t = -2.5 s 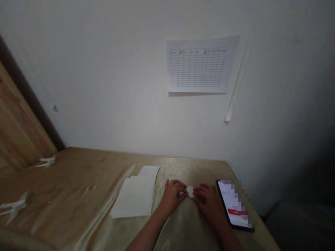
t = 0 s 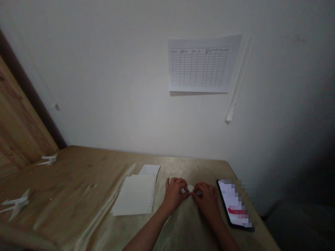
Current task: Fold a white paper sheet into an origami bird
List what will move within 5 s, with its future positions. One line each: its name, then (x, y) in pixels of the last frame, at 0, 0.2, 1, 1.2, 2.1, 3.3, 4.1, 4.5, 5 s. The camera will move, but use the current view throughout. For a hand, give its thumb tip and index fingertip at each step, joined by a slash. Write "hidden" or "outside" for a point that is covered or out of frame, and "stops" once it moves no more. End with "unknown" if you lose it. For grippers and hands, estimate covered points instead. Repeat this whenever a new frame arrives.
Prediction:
left hand: (189, 194)/(189, 193) (188, 194)/(189, 193) (182, 196)/(189, 192) (183, 196)/(189, 192) (186, 194)/(189, 188) (184, 191)/(186, 183) (192, 200)/(193, 189) (186, 194)/(189, 186) (188, 200)/(191, 190)
right hand: (195, 192)/(194, 192) (196, 193)/(194, 193) (202, 197)/(193, 191) (203, 197)/(193, 191) (198, 195)/(193, 190) (195, 194)/(193, 190) (198, 194)/(192, 189) stops

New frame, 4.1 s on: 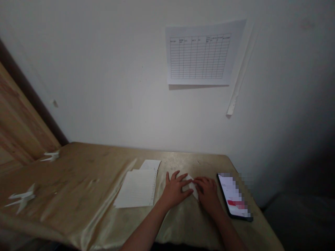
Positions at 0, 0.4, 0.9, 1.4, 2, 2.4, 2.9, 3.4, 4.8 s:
left hand: (193, 193)/(193, 182) (186, 188)/(189, 180) (188, 193)/(191, 183) (188, 190)/(191, 184) (188, 187)/(190, 184) (188, 187)/(190, 183) (188, 187)/(190, 183) (189, 187)/(189, 184) (185, 188)/(190, 184)

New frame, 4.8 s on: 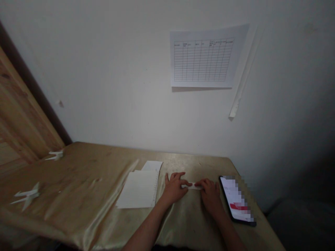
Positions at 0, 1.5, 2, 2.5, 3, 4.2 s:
folded white origami paper: (194, 186) (194, 187) (193, 186) (192, 186) (192, 185) (194, 169)
left hand: (187, 190)/(192, 186) (186, 189)/(192, 185) (186, 190)/(190, 183) (188, 190)/(191, 183) (189, 187)/(191, 184) (193, 175)/(194, 171)
right hand: (204, 190)/(196, 186) (203, 189)/(196, 184) (206, 191)/(196, 184) (199, 190)/(193, 185) (196, 187)/(194, 186) (196, 173)/(195, 172)

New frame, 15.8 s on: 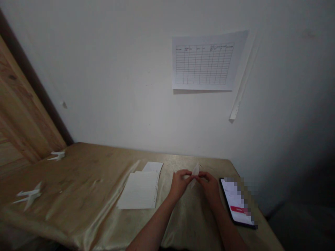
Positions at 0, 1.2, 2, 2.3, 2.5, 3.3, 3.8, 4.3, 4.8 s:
folded white origami paper: (195, 174) (194, 177) (193, 182) stops
left hand: (193, 177)/(193, 174) (192, 176)/(190, 176) (190, 179)/(189, 181) (190, 182)/(189, 181) (189, 182)/(188, 176) (191, 183)/(193, 177) (192, 183)/(191, 173) (192, 183)/(191, 171) (191, 184)/(192, 181)
right hand: (197, 177)/(197, 176) (196, 176)/(197, 176) (196, 180)/(196, 176) (196, 184)/(196, 179) (195, 184)/(194, 182) stops

